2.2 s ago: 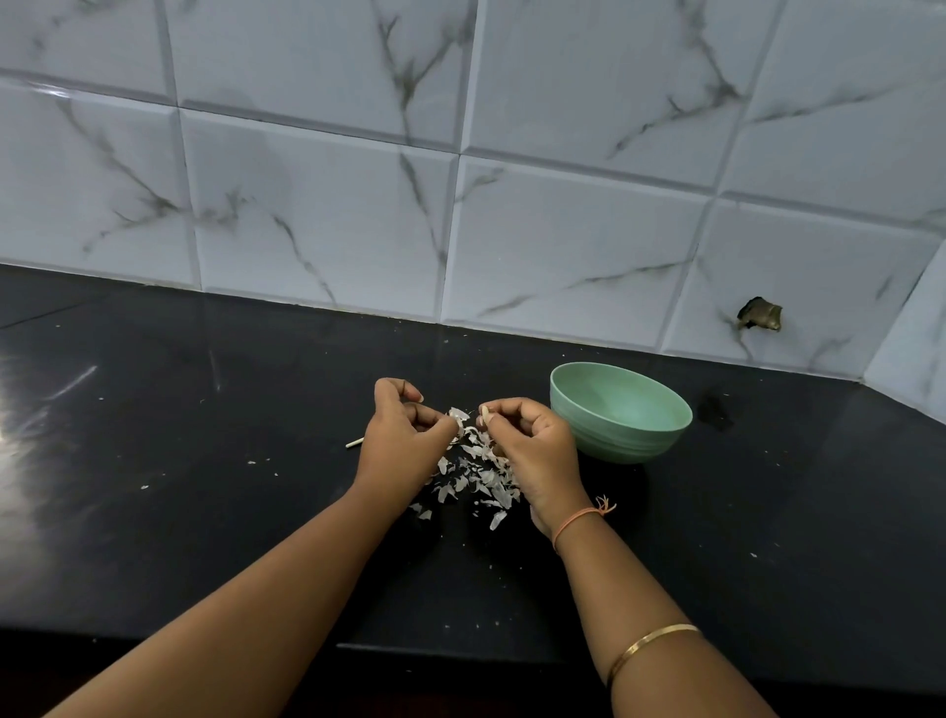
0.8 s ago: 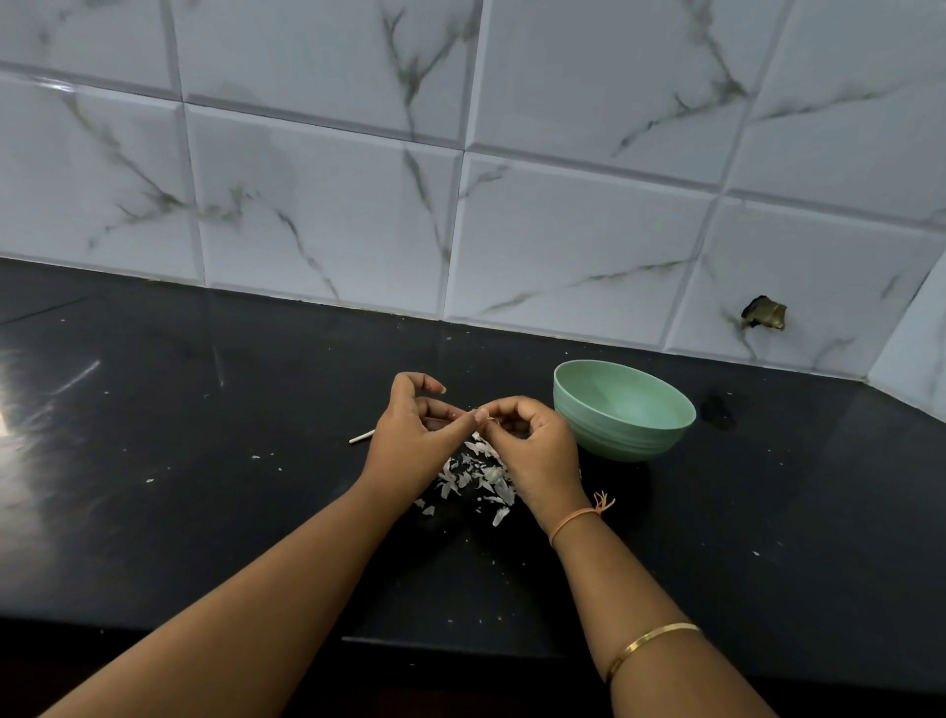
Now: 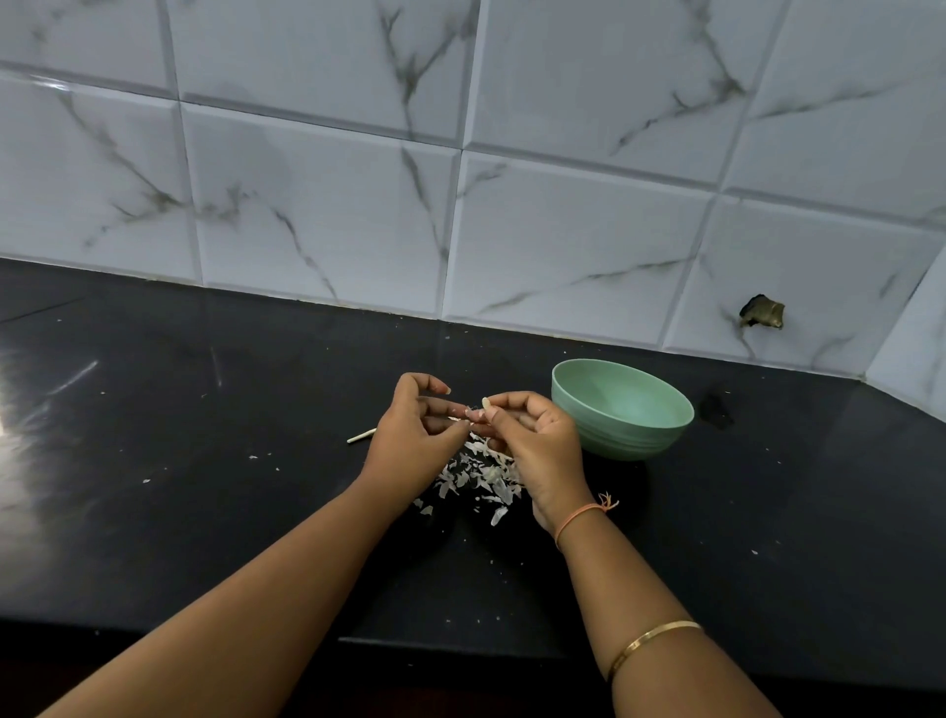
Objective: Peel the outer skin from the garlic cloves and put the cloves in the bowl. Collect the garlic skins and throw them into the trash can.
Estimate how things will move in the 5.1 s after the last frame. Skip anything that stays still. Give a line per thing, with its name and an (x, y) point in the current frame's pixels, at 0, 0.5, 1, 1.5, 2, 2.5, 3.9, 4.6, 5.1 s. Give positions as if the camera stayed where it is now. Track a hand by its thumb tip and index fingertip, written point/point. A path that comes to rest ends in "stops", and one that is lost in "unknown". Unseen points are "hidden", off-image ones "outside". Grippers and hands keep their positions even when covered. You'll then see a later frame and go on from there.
garlic clove: (486, 404) (478, 410) (474, 409) (575, 372) hidden hidden hidden hidden hidden
pile of white garlic skins: (479, 474) (479, 474) (479, 474) (479, 474) (479, 474) (448, 460) (460, 461) (474, 469) (474, 469)
left hand: (469, 419)/(449, 391) (487, 427)/(460, 395) (456, 400)/(438, 392) (406, 389)/(402, 367) (443, 400)/(428, 385) (377, 338)/(390, 358) (367, 350)/(406, 374) stops
right hand: (483, 408)/(485, 405) (478, 414)/(476, 412) (479, 410)/(477, 405) (593, 368)/(585, 364) (540, 404)/(517, 398) (444, 478)/(458, 436) (468, 409)/(475, 395) (512, 417)/(489, 404) (484, 414)/(478, 414)

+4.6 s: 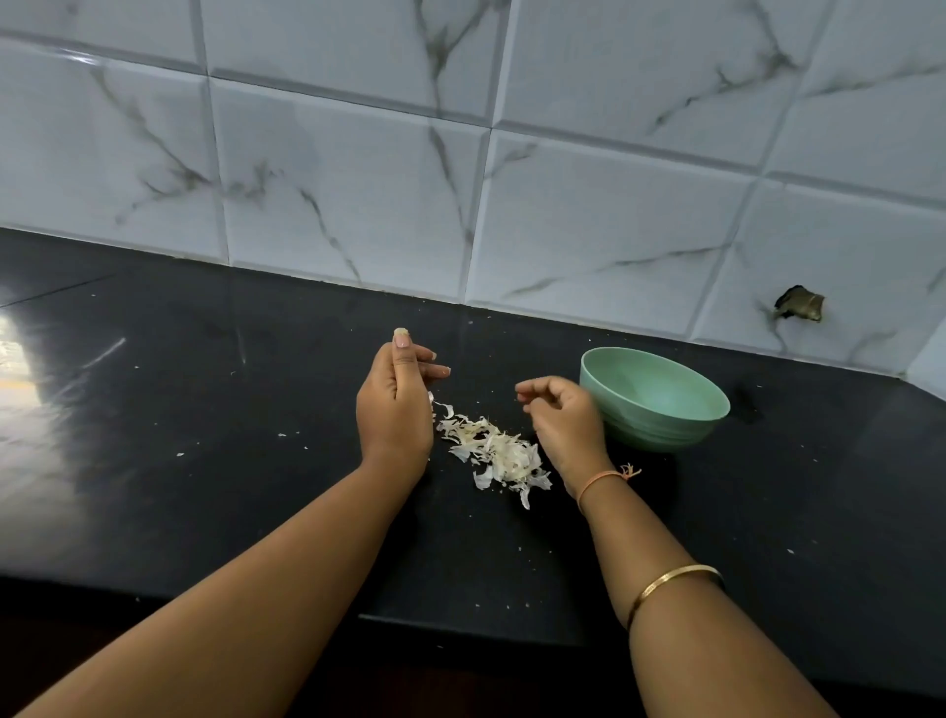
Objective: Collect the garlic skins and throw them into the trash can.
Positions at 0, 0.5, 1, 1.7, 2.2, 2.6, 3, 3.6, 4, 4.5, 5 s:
pile of white garlic skins: (498, 454) (498, 454) (498, 454) (493, 456) (474, 465) (490, 466) (494, 475) (493, 464) (501, 462) (469, 453) (471, 432)
left hand: (395, 332)/(435, 358) (397, 330)/(434, 359) (414, 339)/(443, 364) (411, 333)/(446, 359) (395, 335)/(444, 359) (456, 353)/(493, 378) (422, 346)/(465, 360) (445, 358)/(492, 391) (440, 359)/(482, 382) (375, 377)/(418, 368) (390, 369)/(433, 369)
right hand: (539, 404)/(516, 390) (511, 400)/(505, 399) (545, 403)/(516, 389) (499, 391)/(471, 386) (449, 418)/(439, 439) (531, 409)/(507, 415) (515, 393)/(493, 390) (475, 406)/(495, 413) (513, 396)/(489, 409) (431, 463)/(452, 420) (462, 414)/(482, 423)

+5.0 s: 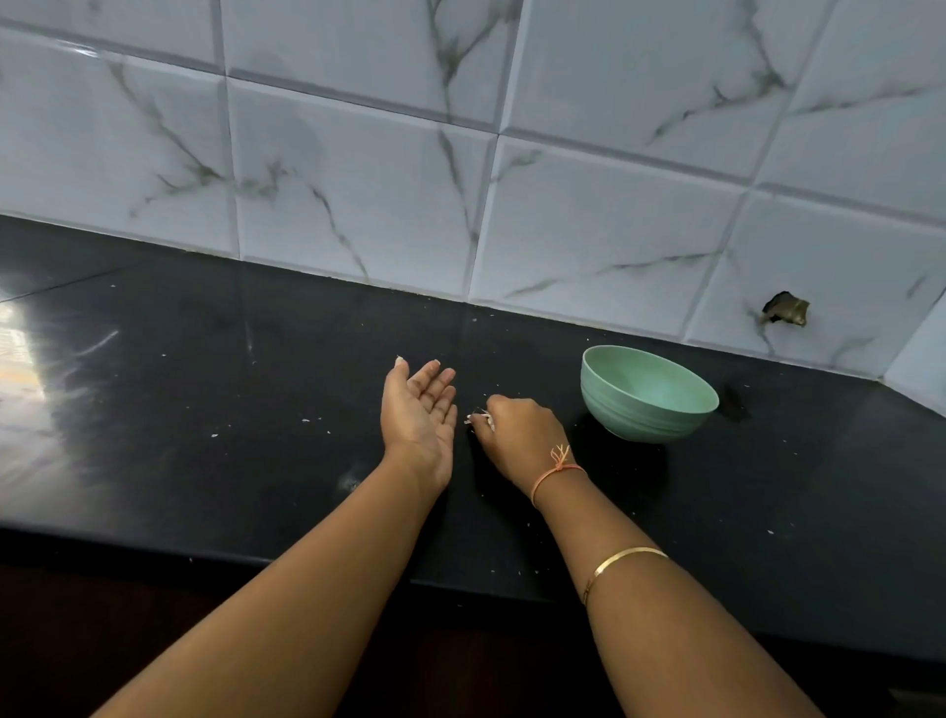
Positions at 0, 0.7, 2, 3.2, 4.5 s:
pile of white garlic skins: (480, 422) (454, 383) (438, 407) (419, 401) (415, 401)
left hand: (408, 361)/(446, 362) (426, 373)/(460, 365) (429, 378)/(453, 357) (387, 376)/(426, 355) (390, 365)/(404, 366)
right hand: (473, 405)/(491, 414) (467, 341)/(460, 356) (438, 352)/(427, 350) (498, 431)/(488, 409) (444, 468)/(444, 424)

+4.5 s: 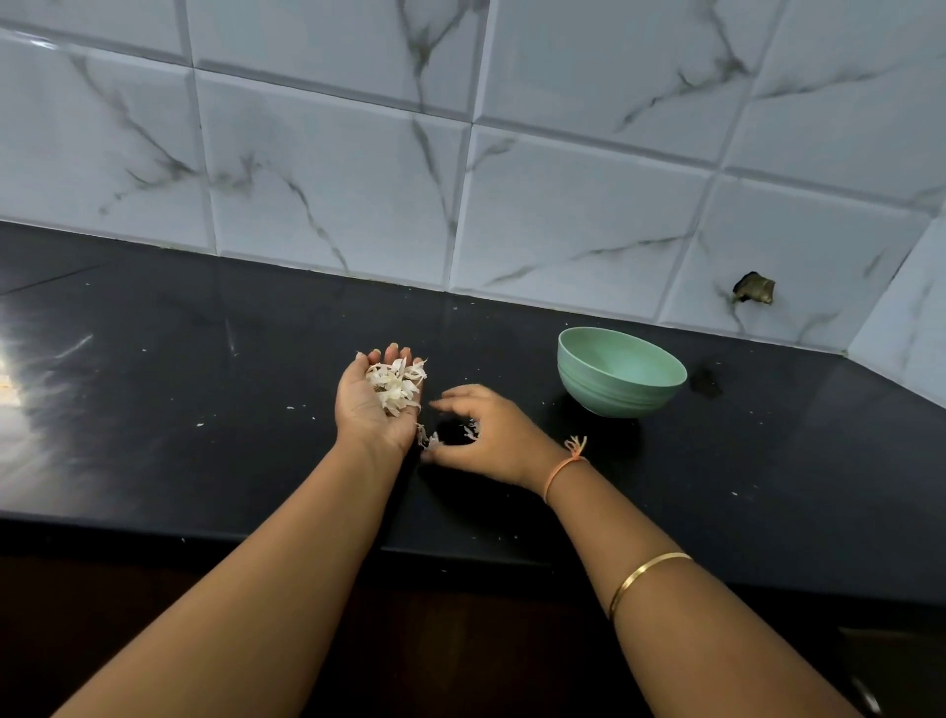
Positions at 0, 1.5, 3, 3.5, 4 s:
left hand: (371, 351)/(385, 351) (375, 355)/(390, 349) (378, 351)/(392, 350) (395, 350)/(412, 344) (393, 356)/(413, 345)
right hand: (427, 447)/(426, 407) (477, 463)/(478, 411) (508, 416)/(490, 409) (419, 348)/(408, 337) (414, 340)/(385, 340)

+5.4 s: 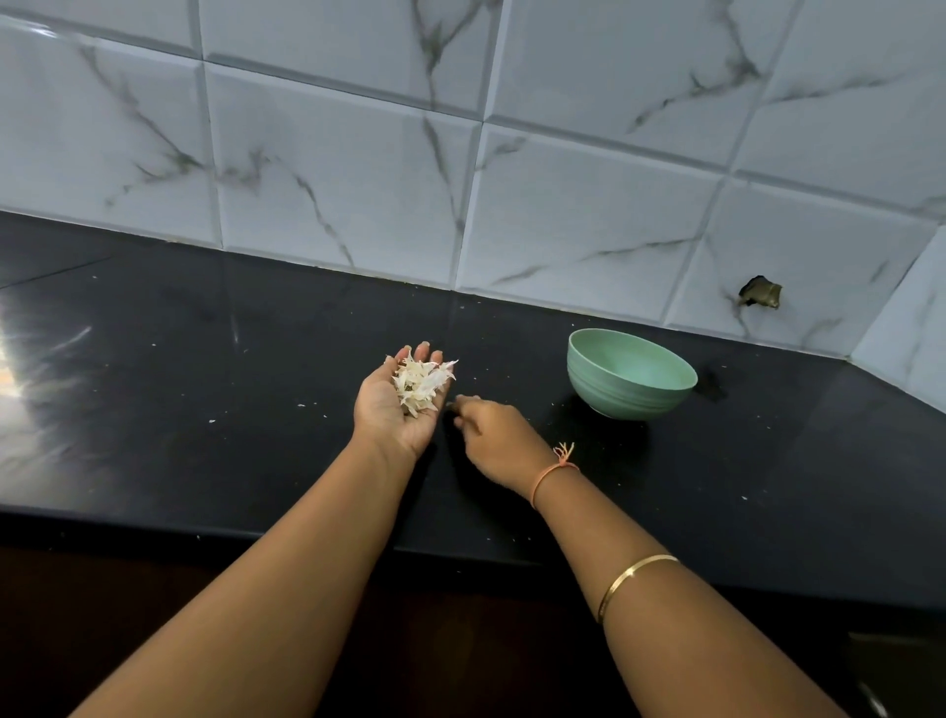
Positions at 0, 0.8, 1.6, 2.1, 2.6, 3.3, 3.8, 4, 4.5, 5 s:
pile of white garlic skins: (420, 385) (420, 384) (442, 440) (467, 461) (447, 461) (351, 427) (349, 434) (360, 442) (393, 466) (378, 463)
left hand: (399, 357)/(417, 347) (398, 356)/(418, 347) (427, 406)/(449, 398) (450, 421)/(486, 413) (430, 420)/(459, 411) (331, 391)/(352, 382) (337, 397)/(357, 389) (342, 405)/(361, 397) (375, 424)/(401, 415) (348, 430)/(383, 410)
right hand: (459, 416)/(446, 401) (478, 428)/(475, 418) (555, 441)/(541, 434) (492, 413)/(469, 413) (459, 378)/(440, 385) (401, 406)/(391, 397) (411, 406)/(414, 403) (435, 412)/(434, 423) (373, 410)/(374, 391) (348, 439)/(359, 422)

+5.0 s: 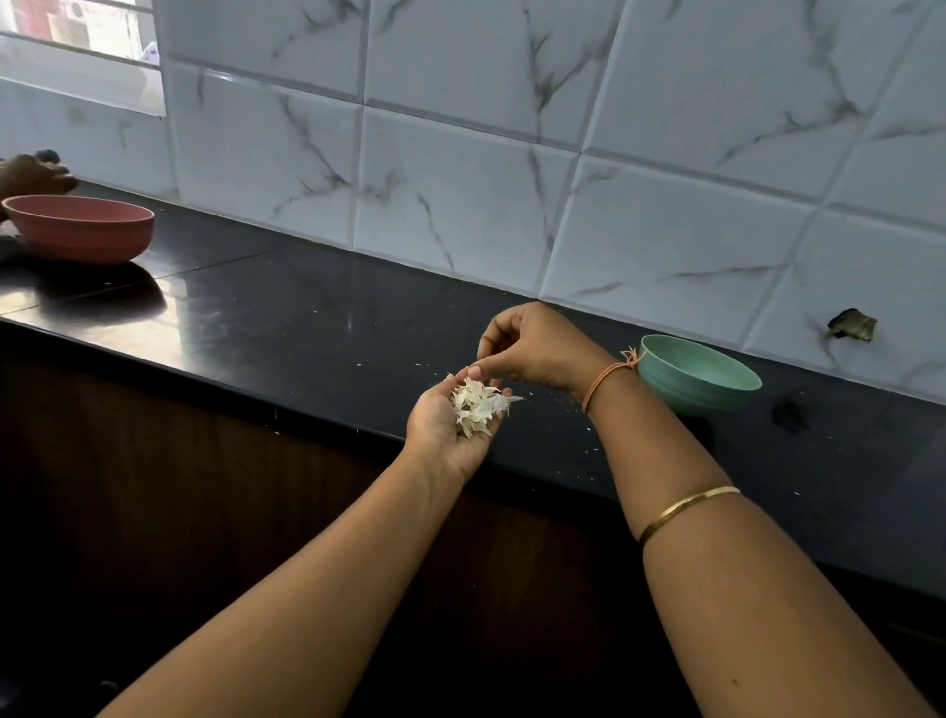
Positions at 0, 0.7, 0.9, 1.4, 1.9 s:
pile of white garlic skins: (479, 406) (409, 434) (329, 478) (124, 611) outside
left hand: (460, 376)/(486, 367) (393, 393)/(411, 386) (304, 432)/(322, 430) (73, 566)/(107, 563) outside
right hand: (468, 374)/(476, 363) (463, 384)/(431, 374) (376, 421)/(338, 412) (156, 546)/(111, 547) outside

